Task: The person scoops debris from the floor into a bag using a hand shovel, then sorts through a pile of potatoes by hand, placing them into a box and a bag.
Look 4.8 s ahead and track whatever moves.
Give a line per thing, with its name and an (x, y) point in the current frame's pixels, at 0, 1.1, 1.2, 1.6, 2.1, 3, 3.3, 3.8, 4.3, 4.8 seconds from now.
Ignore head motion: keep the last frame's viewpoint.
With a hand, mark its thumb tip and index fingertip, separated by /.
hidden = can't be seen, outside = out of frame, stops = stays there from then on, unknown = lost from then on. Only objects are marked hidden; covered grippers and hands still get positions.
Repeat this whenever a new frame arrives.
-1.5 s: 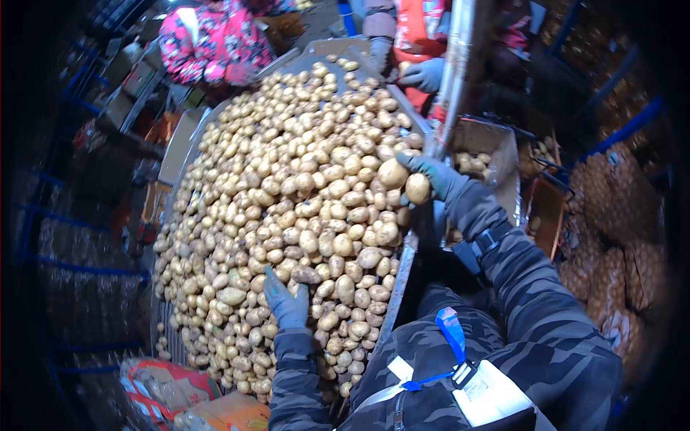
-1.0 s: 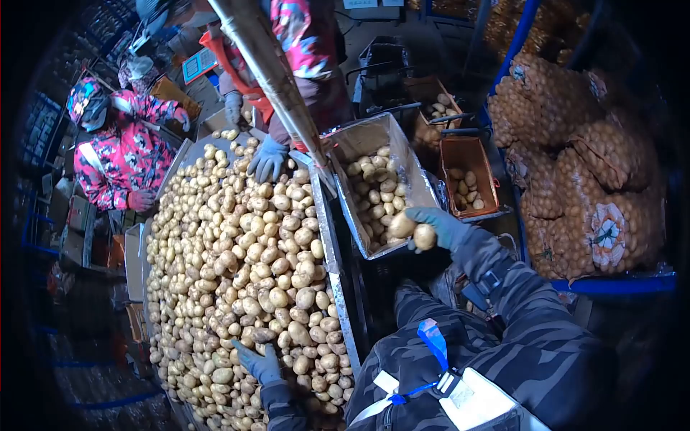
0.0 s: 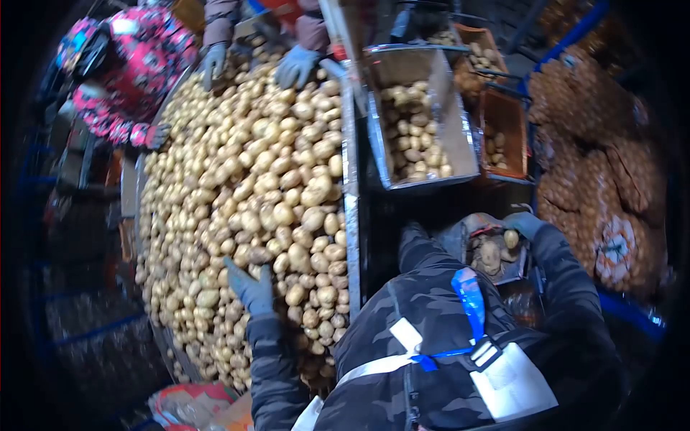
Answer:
oval yellow potato: (511, 239) hidden hidden hidden hidden hidden hidden (486, 218) (441, 226) hidden
right hand: (506, 227)/(500, 226) (377, 137)/(367, 132) (435, 141)/(429, 141) (513, 247)/(513, 248) (503, 255)/(509, 250) (484, 229)/(485, 230) (485, 230)/(482, 234) (487, 200)/(473, 221) (425, 203)/(411, 211) (340, 178)/(336, 176)

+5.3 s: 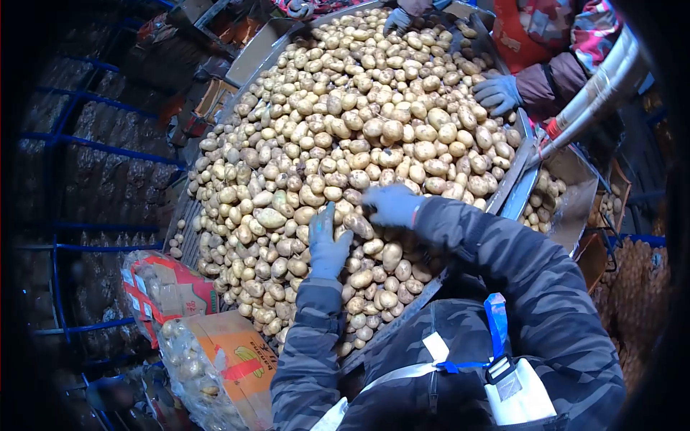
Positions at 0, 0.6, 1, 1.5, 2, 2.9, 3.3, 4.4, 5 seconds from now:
left hand: (351, 233)/(332, 203) (392, 160)/(387, 160) (359, 146)/(350, 140) (385, 148)/(381, 125) (287, 201)/(268, 190) (311, 237)/(287, 227) (310, 234)/(283, 223) (313, 238)/(286, 228) (319, 238)/(289, 228)
right hand: (374, 220)/(368, 206) (430, 142)/(425, 140) (396, 168)/(386, 155) (395, 102)/(390, 101) (351, 125)/(349, 122) (305, 104)/(301, 102) (306, 128)/(307, 123) (438, 149)/(429, 166) (539, 187)/(536, 178)

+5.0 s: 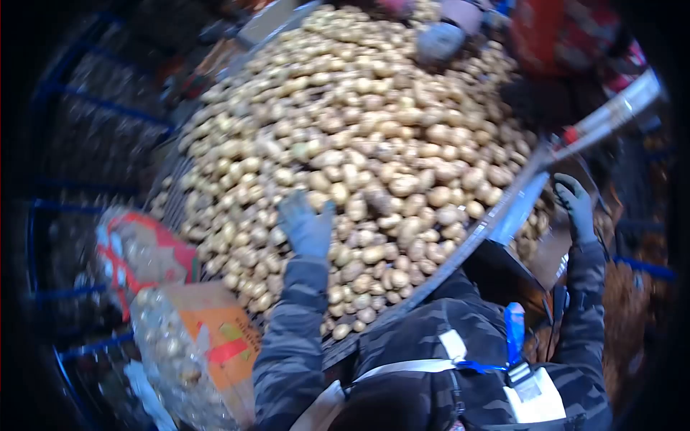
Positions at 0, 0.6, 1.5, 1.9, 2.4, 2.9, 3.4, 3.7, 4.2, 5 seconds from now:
greenish yellow potato: hidden hidden (433, 142) (424, 162) (456, 209) (554, 267) (563, 330) (525, 358) hidden hidden
greenish blemished potato: hidden hidden hidden (297, 121) (434, 190) (562, 243) (567, 312) (523, 343) hidden hidden
left hand: (331, 205)/(298, 191) (326, 213)/(293, 190) (252, 133)/(247, 124) (301, 125)/(295, 122) (326, 198)/(312, 180) (304, 213)/(290, 199) (307, 213)/(292, 198) (311, 214)/(295, 198) (312, 212)/(297, 199) (372, 126)/(337, 121)
right hand: (554, 186)/(551, 177) (298, 160)/(295, 154) (417, 122)/(408, 128) (404, 138)/(390, 145) (436, 174)/(430, 197) (571, 240)/(559, 240) (575, 307)/(562, 310) (527, 339)/(520, 343) (535, 278)/(528, 281) (385, 190)/(375, 181)

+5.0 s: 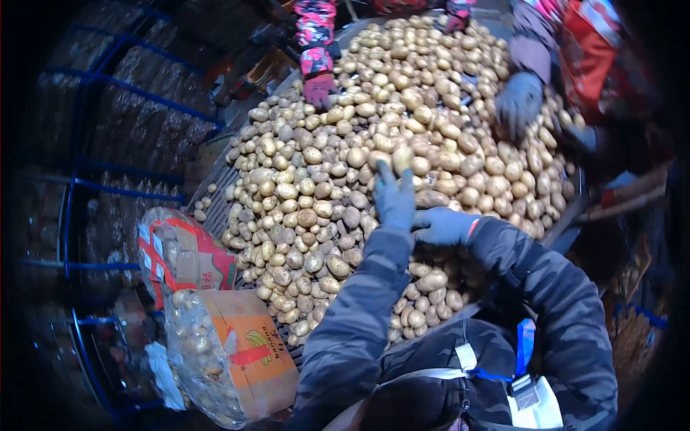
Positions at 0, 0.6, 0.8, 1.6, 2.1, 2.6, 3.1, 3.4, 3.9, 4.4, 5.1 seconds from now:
left hand: (410, 172)/(378, 161) (288, 229)/(272, 224) (283, 238)/(272, 235) (299, 280)/(280, 275) (347, 241)/(319, 229) (365, 276)/(339, 251) (347, 336)/(306, 323) (347, 326)/(313, 315) (385, 273)/(352, 253) (311, 306)/(296, 294) (342, 322)/(335, 308)
right hand: (414, 239)/(407, 226) (465, 152)/(457, 150) (466, 208)/(458, 207) (389, 311)/(384, 303) (369, 314)/(360, 293) (395, 237)/(391, 220) (366, 355)/(357, 344) (363, 338)/(346, 318) (394, 253)/(387, 233) (385, 279)/(380, 271) (355, 319)/(356, 315)

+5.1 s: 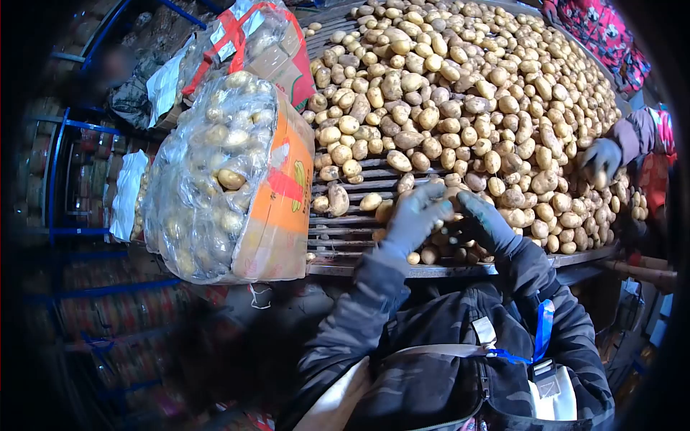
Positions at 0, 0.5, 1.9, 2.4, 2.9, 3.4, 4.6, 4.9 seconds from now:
brown potato: hidden (472, 238) (545, 339) (488, 399) (475, 396) hidden hidden hidden
pale oblong potato: (337, 199) hidden (521, 289) (510, 336) (497, 373) (483, 362) (510, 300) (551, 369)
left hand: (437, 199)/(429, 182) (350, 197)/(343, 187) (527, 309)/(515, 304) (513, 330)/(503, 323) (519, 300)/(517, 298) (522, 301)/(524, 299) (527, 318)/(535, 310) (525, 311)/(530, 306)
right hand: (463, 198)/(450, 200) (465, 218)/(448, 218) (550, 310)/(541, 304) (497, 379)/(489, 379) (528, 369)/(519, 359) (517, 364)/(505, 354) (544, 333)/(549, 315) (558, 375)/(566, 370)

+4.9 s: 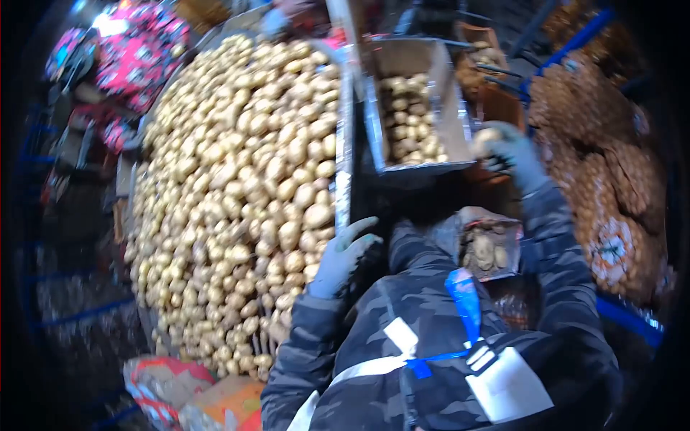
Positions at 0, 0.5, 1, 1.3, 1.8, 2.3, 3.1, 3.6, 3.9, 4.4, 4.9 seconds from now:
large tan potato: hidden hidden (306, 225) (307, 196) (313, 189) (487, 131) hidden hidden hidden hidden hidden
pale yellow potato: hidden hidden hidden hidden (285, 174) (484, 106) hidden hidden hidden hidden hidden
long speckled potato: hidden hidden hidden hidden hidden hidden hidden hidden (218, 179) (204, 201) (287, 164)
oval tan potato: hidden hidden hidden hidden hidden hidden hidden hidden (224, 112) (208, 144) (299, 146)
left hand: (373, 241)/(376, 223) (320, 268)/(320, 251) (279, 242)/(269, 226) (255, 205)/(239, 189) (262, 195)/(262, 179) (300, 235)/(281, 210) (259, 235)/(250, 218) (237, 166)/(219, 158) (202, 169)/(215, 165) (182, 204)/(194, 189) (281, 185)/(267, 172)
right hand: (488, 142)/(485, 123) (320, 227)/(307, 206) (314, 229)/(299, 216) (298, 183)/(293, 196) (284, 172)/(279, 186) (484, 104)/(477, 102) (261, 234)/(262, 232) (251, 175)/(250, 178) (229, 111)/(225, 108) (194, 150)/(200, 152) (288, 133)/(274, 161)

